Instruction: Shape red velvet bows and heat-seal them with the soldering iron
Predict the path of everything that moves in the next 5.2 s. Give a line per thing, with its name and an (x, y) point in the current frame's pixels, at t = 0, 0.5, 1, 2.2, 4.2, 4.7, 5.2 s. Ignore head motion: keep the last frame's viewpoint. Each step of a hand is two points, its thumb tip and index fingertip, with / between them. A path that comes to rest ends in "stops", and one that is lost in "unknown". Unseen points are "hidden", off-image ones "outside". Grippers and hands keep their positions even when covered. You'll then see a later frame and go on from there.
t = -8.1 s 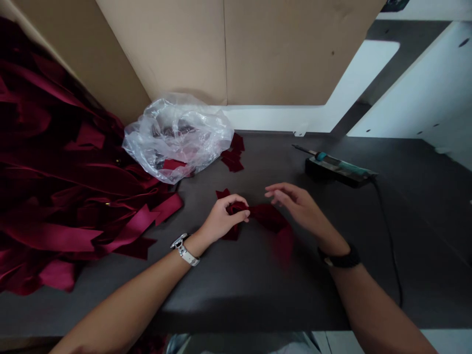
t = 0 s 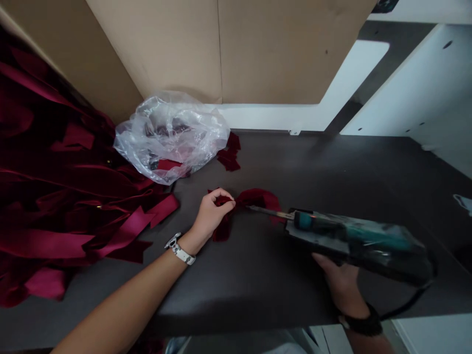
red velvet bow: (237, 205) (249, 213) (248, 214) (247, 219) hidden hidden hidden
teal soldering iron on black stand: (350, 242) (341, 187) hidden (333, 169) stops
left hand: (235, 202)/(233, 202) (249, 236)/(247, 239) (252, 240)/(247, 241) (241, 239)/(243, 242) unknown
right hand: (311, 248)/(322, 230) (316, 186)/(329, 179) unknown

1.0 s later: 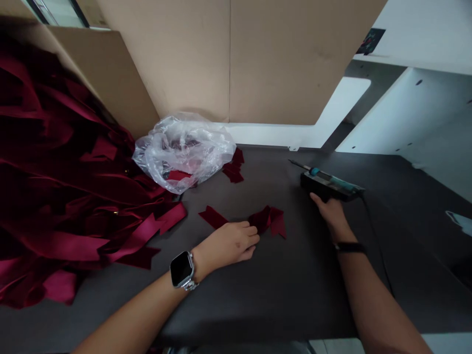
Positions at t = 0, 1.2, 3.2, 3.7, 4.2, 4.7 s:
left hand: (256, 249)/(251, 250) (245, 248)/(247, 251) unknown

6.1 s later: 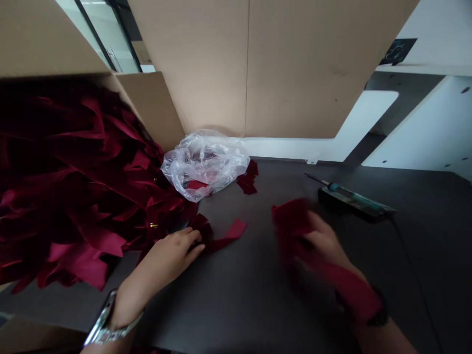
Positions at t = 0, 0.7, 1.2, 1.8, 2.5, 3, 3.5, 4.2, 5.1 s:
red velvet bow with gold tie: (302, 244) (261, 248) (260, 247) (260, 247) (260, 247) (260, 247) (260, 247) (260, 247) (264, 237)
red velvet bow with gold tie: (176, 241) (184, 237) stops
small red velvet strip: hidden (249, 183) (241, 185) (265, 228) (262, 232) (262, 233) (268, 222) (272, 224) (302, 217)
left hand: (202, 244)/(202, 245) (250, 192)/(250, 192) (243, 185)/(246, 186) (257, 218)/(254, 230) (262, 233)/(260, 232) (260, 231)/(256, 232) (260, 227)/(259, 229) (267, 232)/(262, 233) (265, 239)/(268, 235)
right hand: (288, 235)/(276, 218) (265, 260)/(260, 247) (265, 236)/(260, 229) (266, 229)/(267, 229) (265, 230)/(264, 231) (264, 231)/(267, 231) (287, 211)/(272, 216) (268, 222)/(273, 234) (310, 207)/(308, 217)

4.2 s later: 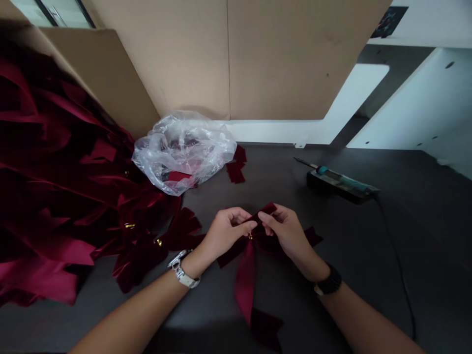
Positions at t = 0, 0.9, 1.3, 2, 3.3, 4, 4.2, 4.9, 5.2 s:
red velvet bow with gold tie: (250, 237) (254, 227) (253, 214) (252, 218) (253, 214) (256, 213) (257, 213) (255, 215) (255, 216)
small red velvet strip: (262, 213) (293, 205) (289, 207) (269, 208) (270, 212) stops
left hand: (257, 223)/(252, 224) (255, 230)/(258, 225) (255, 218)/(254, 218) (259, 221)/(253, 213) (252, 212)/(239, 212) (257, 221)/(249, 213) (259, 224)/(255, 208) (255, 215)/(247, 220) (257, 217)/(249, 217)
right hand: (257, 213)/(263, 224) (302, 194)/(298, 204) (285, 210)/(281, 213) (261, 211)/(265, 219) stops

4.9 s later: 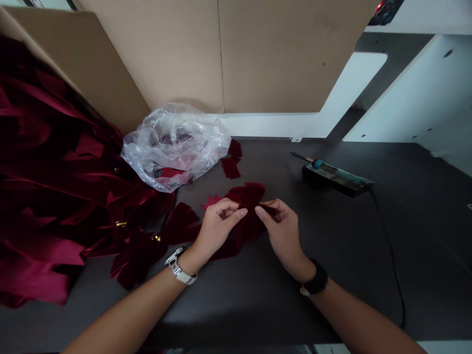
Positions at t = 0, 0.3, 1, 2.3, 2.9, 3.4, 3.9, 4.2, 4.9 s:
left hand: (249, 210)/(241, 215) (251, 212)/(243, 213) (247, 208)/(244, 206) (253, 220)/(247, 206) (253, 216)/(250, 207) (253, 213)/(247, 214) (250, 212)/(246, 213) (250, 213)/(245, 208) (245, 207)/(244, 206)

